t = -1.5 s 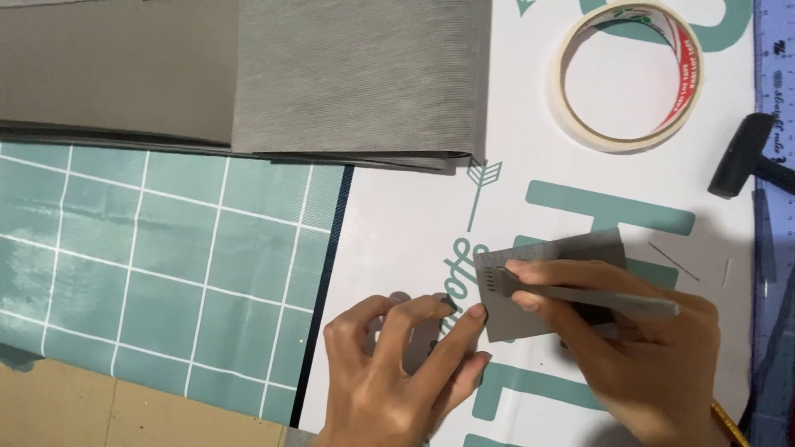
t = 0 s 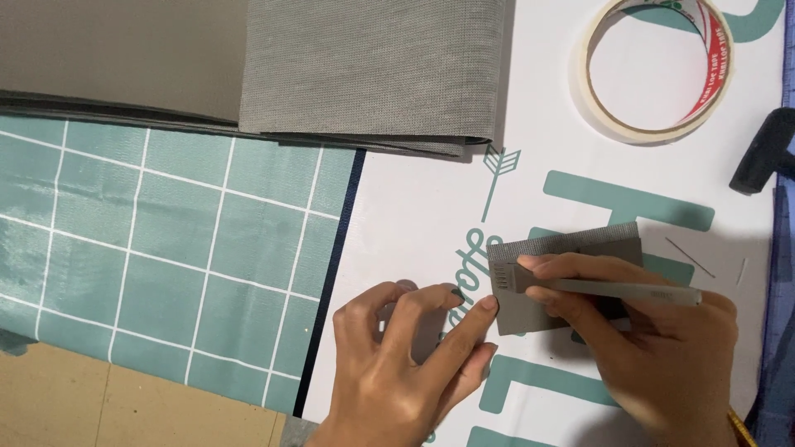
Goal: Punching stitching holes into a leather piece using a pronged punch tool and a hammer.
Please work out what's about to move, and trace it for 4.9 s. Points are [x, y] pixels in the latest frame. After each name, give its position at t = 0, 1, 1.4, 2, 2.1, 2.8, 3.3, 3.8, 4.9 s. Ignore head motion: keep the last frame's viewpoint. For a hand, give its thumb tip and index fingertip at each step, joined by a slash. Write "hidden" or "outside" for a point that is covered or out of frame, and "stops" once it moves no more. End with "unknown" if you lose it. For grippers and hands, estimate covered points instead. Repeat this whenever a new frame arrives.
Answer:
small grey leather piece with thumb notch: [565, 278] [565, 278] [563, 279] [572, 295] [572, 291] [569, 282] [626, 314] [578, 320] [572, 304]
metal pronged punch: [596, 287] [591, 290] [590, 294] outside outside hidden hidden hidden hidden
left hand: [494, 334]/[490, 302] [491, 335]/[489, 300] [493, 336]/[490, 302] [497, 298]/[482, 242] [491, 297]/[481, 252] [495, 292]/[487, 241] [544, 319]/[550, 275] [543, 307]/[558, 219] [472, 302]/[508, 247]
right hand: [546, 281]/[546, 279] [546, 277]/[543, 284] [543, 278]/[542, 280] [772, 224]/[750, 229] [738, 233]/[744, 235] [683, 266]/[693, 240] [626, 317]/[681, 227] [648, 335]/[642, 234] [749, 272]/outside

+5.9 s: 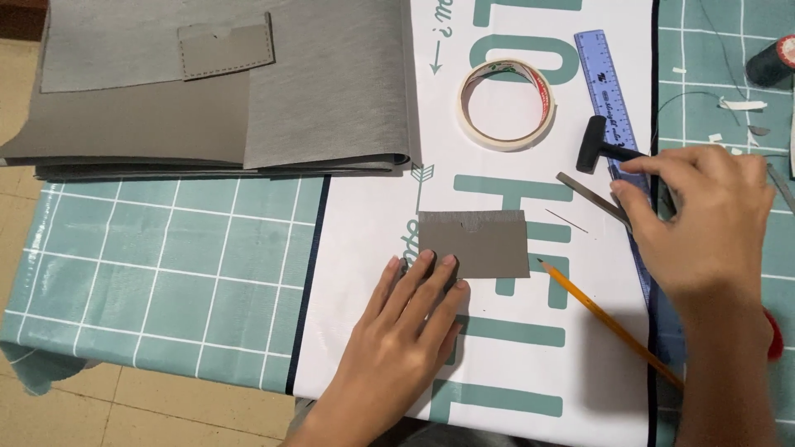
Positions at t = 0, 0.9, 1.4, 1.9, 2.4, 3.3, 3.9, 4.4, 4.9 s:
small grey leather piece with thumb notch: [473, 245] [475, 247] [472, 247] [484, 245] [486, 242] [505, 239] [466, 226] stops
yellow pencil: [614, 327] [634, 325] [650, 326] [670, 327] stops
left hand: [452, 316]/[464, 288] [437, 285]/[447, 201] [435, 285]/[454, 212] [452, 268]/[455, 199] [464, 245]/[467, 215] [451, 211]/[459, 199] [393, 230]/[439, 181] [376, 268]/[432, 251] [402, 272]/[441, 255]
right hand: [618, 185]/[627, 168] [581, 281]/[586, 279] [511, 262]/[509, 205] [513, 256]/[513, 199] [511, 246]/[510, 211] [544, 229]/[567, 196] [516, 241]/[527, 206] [538, 271]/[492, 247] [538, 276]/[492, 246]

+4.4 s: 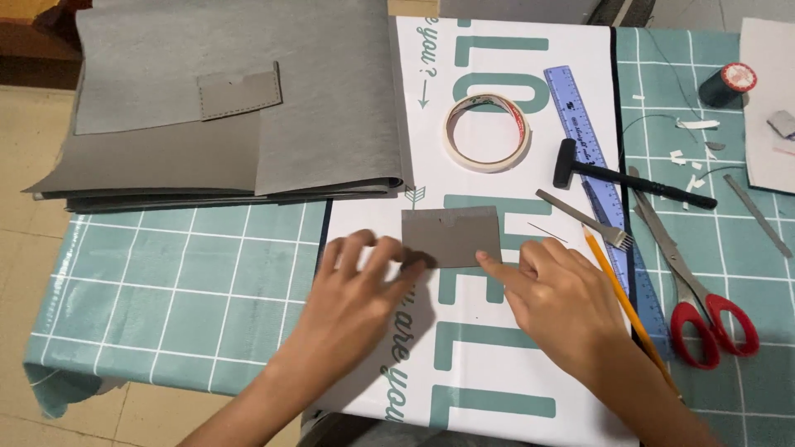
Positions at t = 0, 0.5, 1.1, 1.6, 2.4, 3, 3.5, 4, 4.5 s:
small grey leather piece with thumb notch: [451, 237] [448, 237] [450, 239] [451, 235] [494, 249] [503, 247] [492, 260] [495, 217] [482, 265]
thin metal needle: [548, 232] [548, 232] [548, 232] [539, 227] [535, 215] [531, 203] hidden hidden hidden
left hand: [373, 278]/[422, 260] [396, 281]/[431, 265] [431, 268]/[439, 229] [428, 261]/[464, 249] [455, 221]/[476, 216] [465, 238]/[466, 234] [482, 248]/[476, 240] [489, 255]/[474, 232] [471, 238]/[435, 270]
right hand: [522, 278]/[478, 257] [523, 282]/[478, 256] [563, 238]/[568, 231] [557, 231]/[566, 237] [553, 221]/[549, 233] [546, 224]/[544, 210] [522, 232]/[521, 224] [540, 239]/[538, 193] [645, 191]/[648, 150]

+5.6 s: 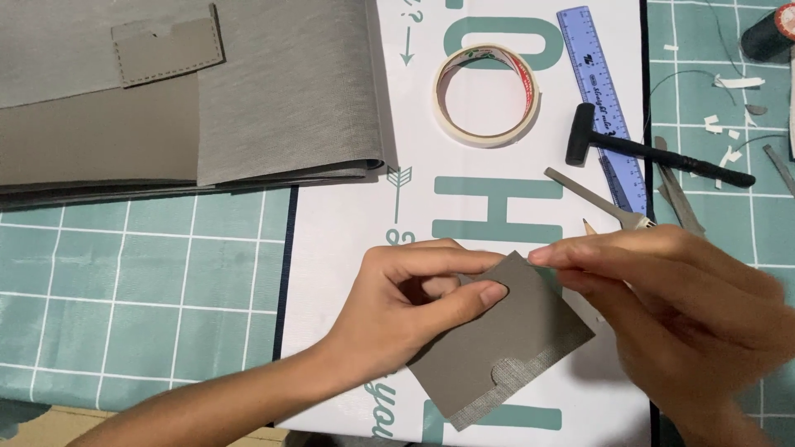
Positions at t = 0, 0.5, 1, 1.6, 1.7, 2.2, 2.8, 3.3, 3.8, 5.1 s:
small grey leather piece with thumb notch: [499, 339] [495, 343] [493, 335] [492, 333] [491, 334] [491, 338] [488, 331] [479, 322] [478, 319] [467, 292]
thin metal needle: hidden [523, 263] [527, 263] [532, 256] [529, 256] [525, 264] [518, 259] hidden hidden [512, 320]
left hand: [498, 289]/[512, 263] [498, 293]/[514, 265] [495, 291]/[509, 263] [492, 291]/[503, 259] [492, 290]/[503, 261] [494, 293]/[507, 263] [493, 289]/[502, 255] [490, 285]/[493, 263] [490, 282]/[495, 262] [484, 290]/[491, 283]
right hand: [564, 259]/[571, 246] [562, 261]/[558, 256] [547, 267]/[565, 247] [550, 248]/[553, 252] [551, 247]/[550, 254] [550, 253]/[543, 254] [550, 251]/[532, 255] [538, 258]/[528, 257] [537, 262]/[525, 261] [503, 324]/[508, 316]

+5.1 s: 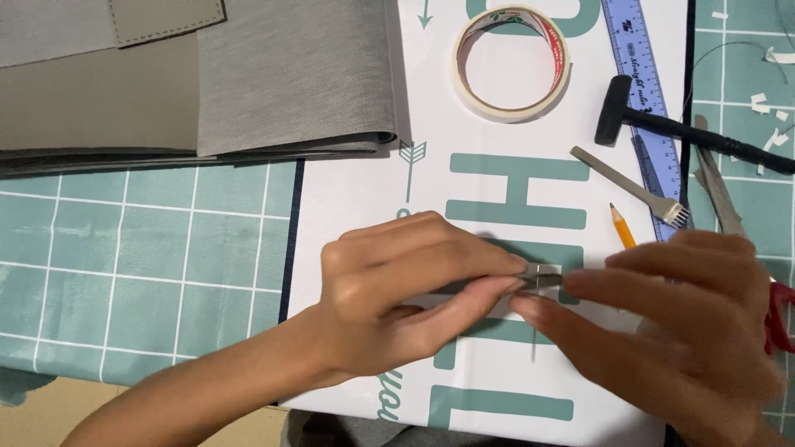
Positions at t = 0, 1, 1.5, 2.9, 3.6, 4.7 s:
small grey leather piece with thumb notch: [491, 281] [458, 289] [492, 307] [484, 314] [487, 319] [474, 308]
thin metal needle: [535, 310] [537, 298] hidden [525, 247] [522, 249] [512, 241]
left hand: [510, 279]/[517, 271] [477, 248]/[496, 238] [506, 260]/[521, 247] [505, 260]/[517, 254] [505, 263]/[520, 249] [501, 253]/[504, 242]
right hand: [524, 315]/[532, 307] [571, 339]/[563, 334] [568, 241]/[569, 228] [543, 232]/[556, 238] [543, 235]/[546, 243] [526, 231]/[534, 237]

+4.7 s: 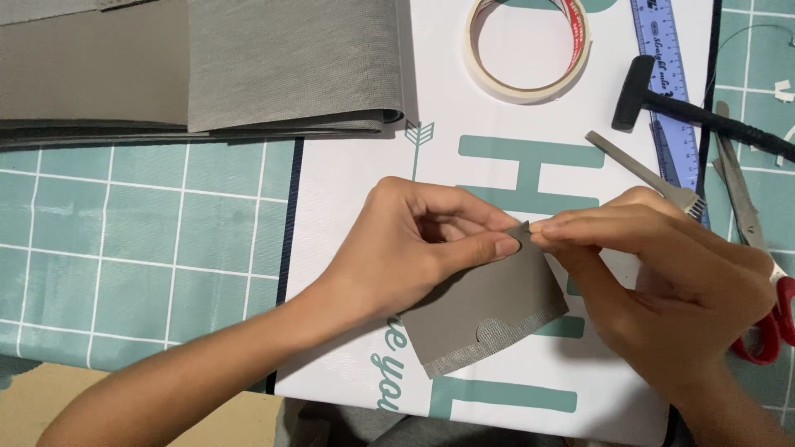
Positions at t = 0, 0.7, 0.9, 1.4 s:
small grey leather piece with thumb notch: [486, 302] [488, 292] [479, 278] [490, 289]
left hand: [517, 244]/[519, 233] [514, 235]/[522, 220] [504, 227]/[513, 215] [506, 236]/[525, 213]
right hand: [544, 221]/[553, 228] [542, 224]/[564, 216] [538, 224]/[548, 207] [558, 215]/[556, 238]

